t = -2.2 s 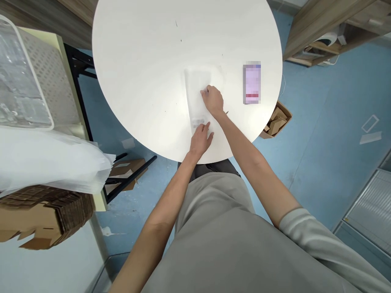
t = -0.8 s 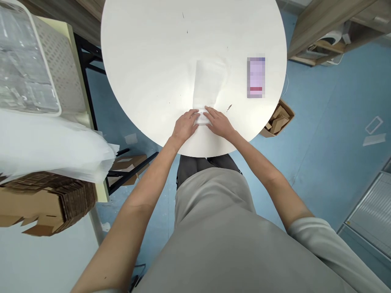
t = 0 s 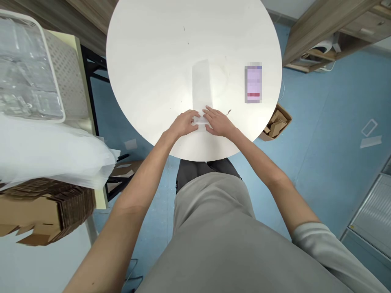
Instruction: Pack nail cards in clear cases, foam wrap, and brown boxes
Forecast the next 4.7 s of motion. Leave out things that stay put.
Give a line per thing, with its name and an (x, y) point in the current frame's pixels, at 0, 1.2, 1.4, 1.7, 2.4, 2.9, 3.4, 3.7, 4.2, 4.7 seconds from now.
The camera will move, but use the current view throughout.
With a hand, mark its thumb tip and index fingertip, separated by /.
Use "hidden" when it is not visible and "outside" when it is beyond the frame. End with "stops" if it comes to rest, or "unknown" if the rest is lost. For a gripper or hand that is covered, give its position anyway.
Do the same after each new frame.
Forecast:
white foam-wrapped case: (202, 99) (203, 96) (201, 97) (199, 93) (203, 110) (205, 112) (207, 111) (207, 111) (207, 112) (211, 109)
right hand: (203, 128)/(199, 115) (201, 100)/(206, 104) (202, 101)/(207, 100) (199, 102)/(199, 94) (201, 128)/(201, 118) (205, 110)/(212, 118) (203, 123)/(204, 114) (202, 125)/(203, 112) (204, 122)/(204, 112) (214, 103)/(212, 107)

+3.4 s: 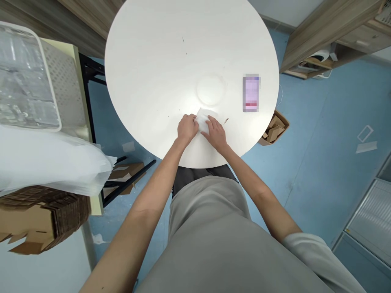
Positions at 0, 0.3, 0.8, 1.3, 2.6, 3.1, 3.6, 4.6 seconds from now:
white foam-wrapped case: (205, 119) (205, 119) (205, 121) (209, 117) (135, 92) stops
left hand: (196, 122)/(198, 119) (200, 117)/(199, 118) (200, 117)/(199, 112) (204, 118)/(202, 114) (133, 96)/(132, 89) (127, 100)/(125, 97) (135, 165)/(142, 166) (38, 236)/(41, 231)
right hand: (201, 130)/(202, 121) (200, 132)/(201, 120) (202, 130)/(203, 120) (212, 112)/(210, 115) (141, 91)/(149, 89) (144, 97)/(151, 101) (159, 145)/(162, 146) (93, 223)/(117, 215)

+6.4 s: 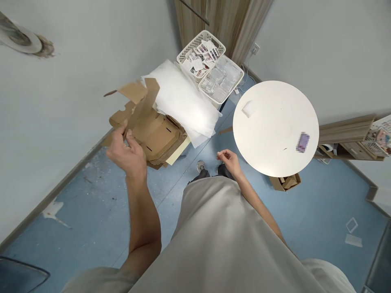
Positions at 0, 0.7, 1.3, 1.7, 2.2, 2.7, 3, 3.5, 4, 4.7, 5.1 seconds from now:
brown cardboard mailer box: (136, 110) (267, 127) (282, 126) (267, 132) (266, 132) (266, 134) (263, 136) (263, 135) stops
left hand: (130, 132)/(127, 123) (255, 132)/(271, 125) (265, 141)/(272, 143) (252, 148)/(258, 149) (255, 137)/(255, 128) unknown
right hand: (218, 152)/(219, 157) (294, 134)/(278, 131) (282, 139)/(283, 140) (275, 147)/(275, 147) (271, 140)/(274, 137) (262, 139)/(272, 134) (253, 152)/(266, 139) (258, 149)/(267, 136) (257, 150)/(266, 135) (256, 149)/(266, 136) (271, 149)/(272, 148)

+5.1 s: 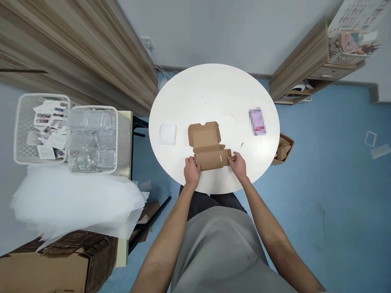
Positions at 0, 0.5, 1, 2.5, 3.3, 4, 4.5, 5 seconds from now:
white foam-wrapped case: (167, 133) (167, 133) (167, 133) (169, 134) (210, 167) (208, 168) (208, 168) hidden
brown cardboard mailer box: (206, 148) (206, 149) (207, 155) (208, 153) (206, 156) (207, 156) (209, 161) (210, 170)
left hand: (196, 164)/(197, 160) (196, 161)/(194, 152) (196, 164)/(195, 158) (172, 136)/(163, 131) (205, 165)/(209, 159) (194, 153)/(190, 151) (195, 158)/(194, 151) (196, 185)/(197, 169)
right hand: (229, 157)/(232, 152) (226, 158)/(224, 158) (221, 163)/(222, 159) (222, 162)/(224, 160) (221, 164)/(221, 162) (221, 154)/(224, 152) (219, 156)/(220, 148) (227, 179)/(222, 164)

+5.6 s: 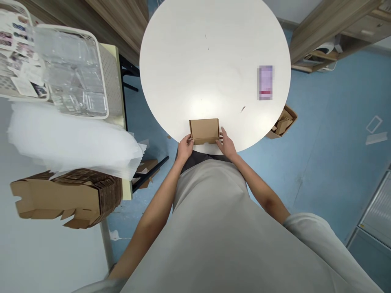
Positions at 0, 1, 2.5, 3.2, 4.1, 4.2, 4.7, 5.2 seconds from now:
brown cardboard mailer box: (205, 131) (208, 132) (208, 131) (213, 134) (250, 172) (255, 168) (291, 145) (325, 126)
left hand: (194, 140)/(193, 133) (195, 137)/(195, 134) (195, 136)/(193, 123) (199, 145)/(195, 135) (233, 170)/(233, 166) (239, 166)/(238, 163) (279, 142)/(276, 141) (314, 124)/(311, 119)
right hand: (217, 140)/(218, 128) (225, 129)/(222, 136) (222, 138)/(223, 130) (226, 146)/(229, 138) (257, 189)/(263, 184) (262, 185)/(267, 181) (300, 154)/(297, 155) (333, 136)/(321, 135)

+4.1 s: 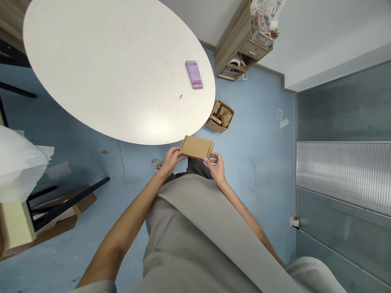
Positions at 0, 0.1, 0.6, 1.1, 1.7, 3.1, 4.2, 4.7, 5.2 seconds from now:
brown cardboard mailer box: (197, 147) (201, 144) (226, 122) (245, 107) hidden hidden hidden hidden hidden
left hand: (181, 151)/(181, 149) (186, 147)/(185, 145) (217, 122)/(214, 121) (237, 106)/(235, 103) (216, 116)/(214, 116) (96, 119)/(97, 124) outside outside outside
right hand: (204, 158)/(210, 155) (208, 154)/(213, 151) (234, 128)/(234, 131) (252, 114)/(247, 116) (232, 118)/(231, 120) (135, 102)/(137, 108) (32, 85)/(53, 96) outside/(28, 95) outside/(28, 86)

